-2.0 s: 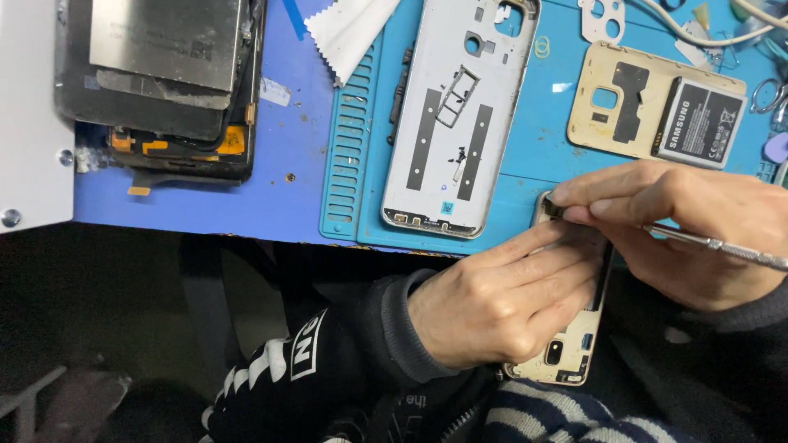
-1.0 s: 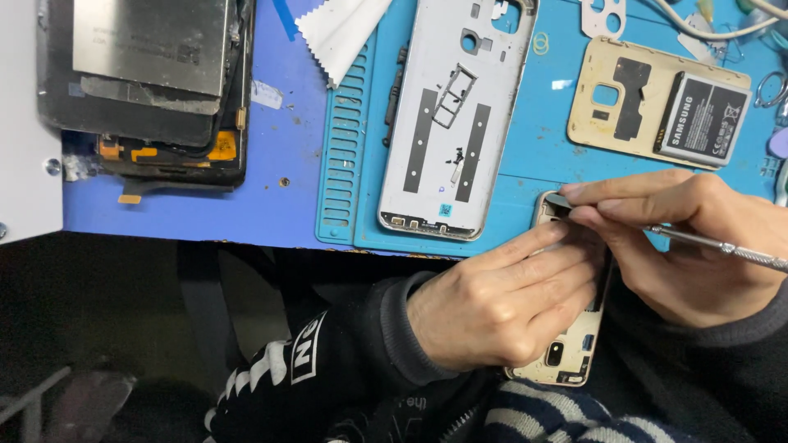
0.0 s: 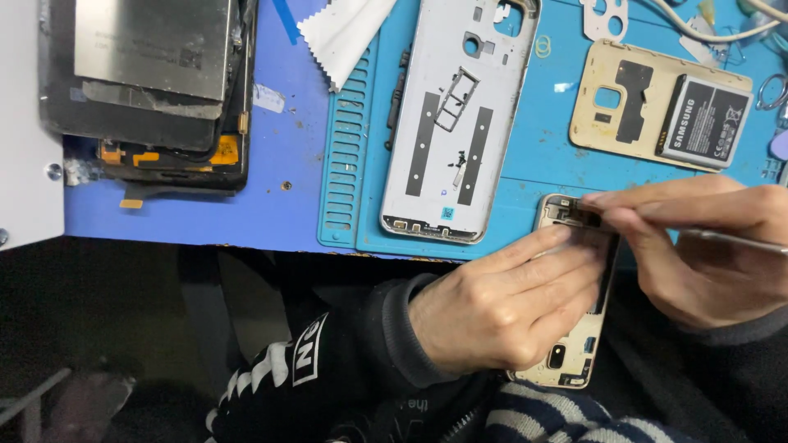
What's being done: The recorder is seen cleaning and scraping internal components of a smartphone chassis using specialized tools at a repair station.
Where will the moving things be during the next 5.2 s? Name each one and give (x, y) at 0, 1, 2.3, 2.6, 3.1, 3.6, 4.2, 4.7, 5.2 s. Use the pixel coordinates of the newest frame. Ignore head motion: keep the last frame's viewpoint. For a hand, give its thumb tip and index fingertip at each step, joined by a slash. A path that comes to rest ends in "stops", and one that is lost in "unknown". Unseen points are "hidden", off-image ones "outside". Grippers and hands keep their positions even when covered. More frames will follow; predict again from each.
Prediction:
gold smartphone chassis: (566, 293) (583, 291) (623, 314) (616, 311) (612, 320) (594, 314) (579, 309) (570, 306) (571, 311)
metal scraping spudger: (720, 239) (735, 281) (722, 218) stops
white and green toothbrush: (782, 189) (782, 189) (782, 189) outside outside (682, 237) (598, 210) (539, 206) (543, 208)
left hand: (565, 304)/(586, 278) (576, 304)/(609, 278) (598, 322)/(668, 291) (593, 324)/(663, 293) (579, 323)/(658, 305) (569, 315)/(631, 296) (569, 323)/(607, 296) (566, 315)/(600, 289) (563, 321)/(603, 292)
right hand: (617, 192)/(653, 197) (635, 229)/(682, 231) outside outside outside (724, 275)/(729, 232) (638, 224)/(631, 210) (590, 225)/(563, 205) (603, 225)/(569, 204)

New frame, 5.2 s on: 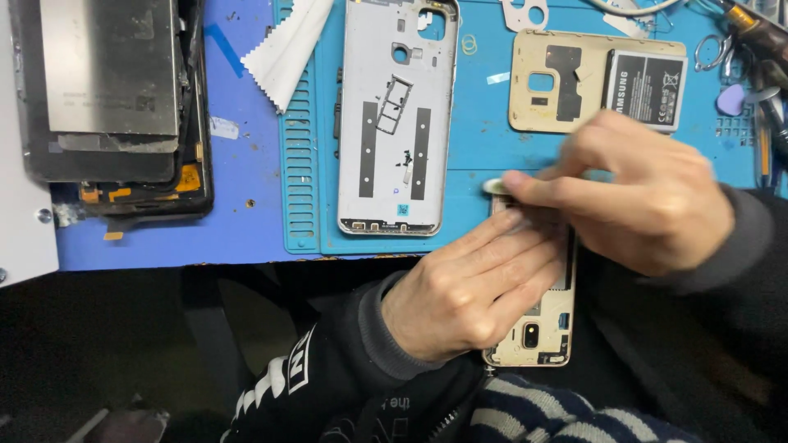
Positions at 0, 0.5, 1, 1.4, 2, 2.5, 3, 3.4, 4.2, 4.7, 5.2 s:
gold smartphone chassis: (531, 276) (530, 276) (538, 272) (541, 279) (520, 282) (623, 262) (581, 248) (572, 246) (568, 246) stops
white and green toothbrush: (512, 188) (573, 194) (662, 205) (541, 192) (679, 173) (741, 193) (665, 226) (606, 210) (565, 206) (599, 219) (551, 210)
left hand: (526, 287)/(555, 252) (524, 286)/(553, 258) (536, 281)/(564, 255) (532, 293)/(569, 258) (542, 400)/(602, 366) (626, 337)/(652, 319) (560, 298)/(559, 289) (568, 291)/(545, 291) (561, 286)/(552, 285) (557, 289)/(547, 291) (553, 287)/(548, 288)
right hand: (556, 193)/(513, 176) (597, 198)/(577, 184) (667, 222)/(666, 198) (560, 207)/(549, 189) (679, 198)/(672, 173) (749, 201)/(765, 173) (684, 233)/(683, 209) (630, 227)/(616, 202) (610, 216)/(595, 192) (608, 237)/(600, 216) (583, 216)/(570, 194)

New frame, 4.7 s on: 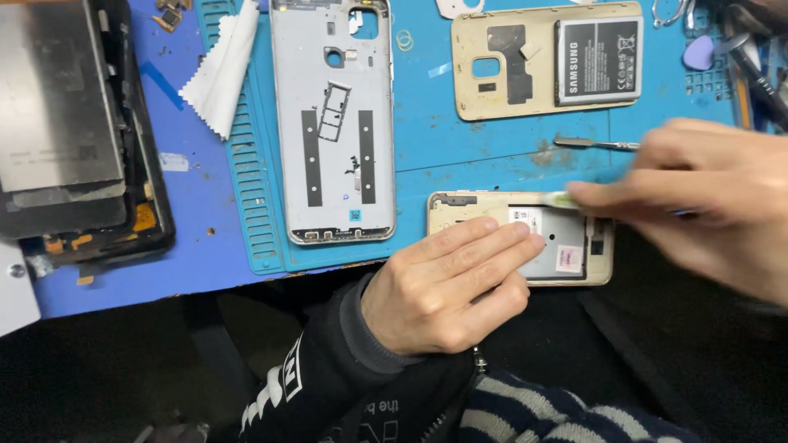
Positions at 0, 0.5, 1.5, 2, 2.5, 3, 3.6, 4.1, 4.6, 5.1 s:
gold smartphone chassis: (520, 239) (519, 237) (507, 238) (514, 243) (518, 249) (540, 229) (514, 266) (499, 265) (506, 270) (507, 261)
white and green toothbrush: (576, 201) (512, 199) (452, 184) (536, 194) (463, 206) (649, 163) (620, 169) (576, 176) (544, 168) (562, 220)
left hand: (515, 281)/(505, 283) (511, 279)/(506, 281) (503, 283)/(502, 277) (506, 288)/(504, 287) (519, 301)/(518, 279) (572, 275)/(583, 234) (500, 305)/(483, 296) (499, 278)/(541, 237) (513, 289)/(547, 242) (513, 279)/(548, 234)
right hand: (585, 218)/(575, 197) (544, 201)/(524, 182) (502, 196)/(475, 176) (550, 199)/(529, 177) (480, 211)/(475, 199) (667, 177)/(672, 141) (629, 180)/(628, 134) (581, 191)/(568, 142) (563, 190)/(547, 150) (569, 219)/(564, 184)

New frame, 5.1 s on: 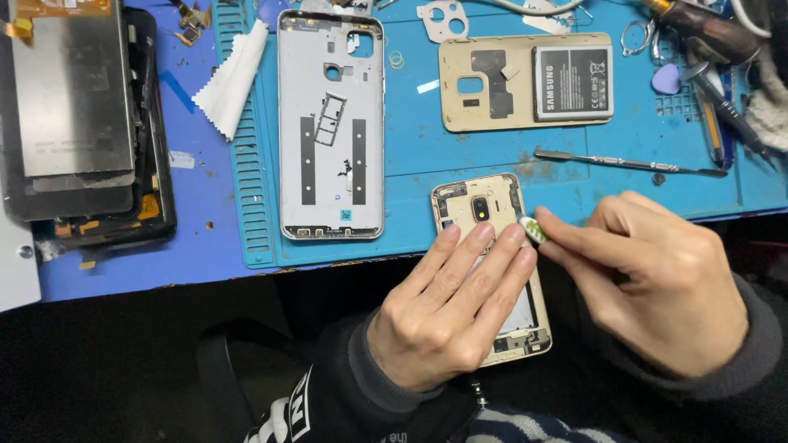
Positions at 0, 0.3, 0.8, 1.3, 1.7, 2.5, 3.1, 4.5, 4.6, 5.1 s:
white and green toothbrush: (539, 235) (538, 230) (538, 230) (484, 191) (509, 186) (462, 212) (492, 203) (498, 195) (512, 222) (502, 216)
left hand: (497, 287)/(526, 245) (498, 285)/(525, 243) (500, 289)/(527, 247) (495, 294)/(521, 255) (489, 290)/(511, 256) (489, 288)/(508, 254) (489, 283)/(511, 249) (489, 282)/(507, 255) stops
right hand: (546, 234)/(539, 202) (550, 230)/(537, 198) (557, 231)/(541, 200) (544, 191)/(484, 173) (551, 196)/(492, 175) (517, 214)/(457, 194) (546, 208)/(491, 189) (537, 214)/(498, 188) (543, 228)/(511, 203) (545, 236)/(510, 210)

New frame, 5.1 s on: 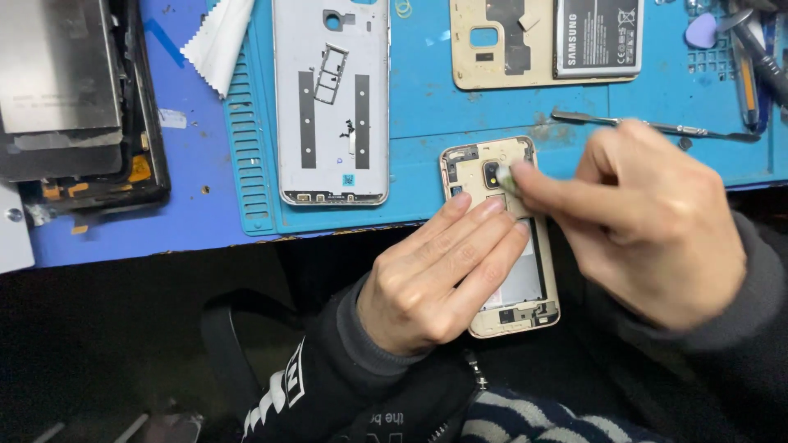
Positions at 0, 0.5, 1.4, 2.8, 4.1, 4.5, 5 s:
gold smartphone chassis: (499, 236) (499, 238) (491, 248) (477, 250) (481, 255) (513, 289) (607, 227)
white and green toothbrush: (513, 183) (527, 198) (463, 195) (429, 152) (516, 150) (667, 152) (772, 158)
left hand: (495, 253)/(517, 223) (498, 254)/(518, 227) (458, 263)/(477, 244) (448, 266)/(462, 250) (459, 272)/(467, 250) (481, 293)/(510, 278) (586, 265)/(583, 181)
right hand: (559, 206)/(523, 176) (564, 209)/(532, 179) (537, 214)/(472, 187) (493, 161)/(432, 146) (541, 168)/(502, 147) (674, 163)/(672, 123) (780, 167)/(762, 146)

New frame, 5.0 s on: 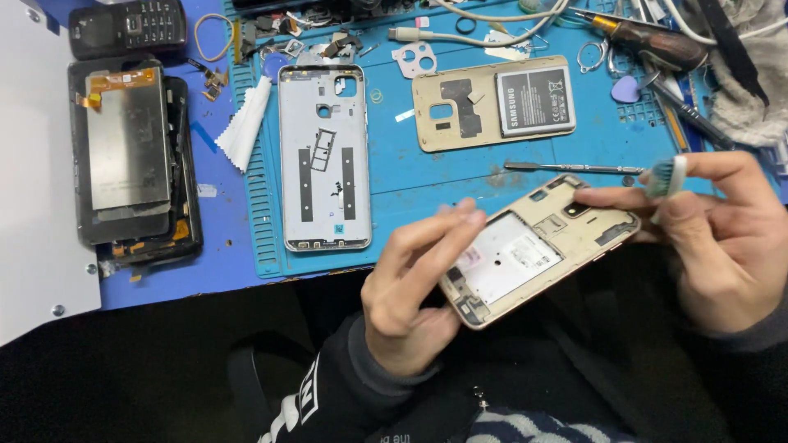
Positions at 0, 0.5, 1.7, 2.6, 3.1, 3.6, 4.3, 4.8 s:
gold smartphone chassis: (532, 250) (503, 240) (503, 247) (495, 248) (493, 250) (490, 251) (483, 255) (480, 261)
white and green toothbrush: (669, 182) (673, 211) (535, 209) (490, 210) (536, 209) (441, 214) (467, 212) (410, 228)
left hand: (507, 281)/(481, 214) (507, 272)/(531, 245) (503, 276)/(530, 248) (496, 278)/(522, 250) (493, 280)/(515, 254) (498, 283)/(513, 259) (488, 289)/(504, 260) (490, 295)/(505, 273)
right hand: (672, 189)/(662, 173) (687, 217)/(675, 193) (579, 214)/(532, 197) (537, 218)/(489, 200) (576, 212)/(533, 204) (478, 223)/(440, 209) (507, 230)/(459, 206) (448, 234)/(402, 221)

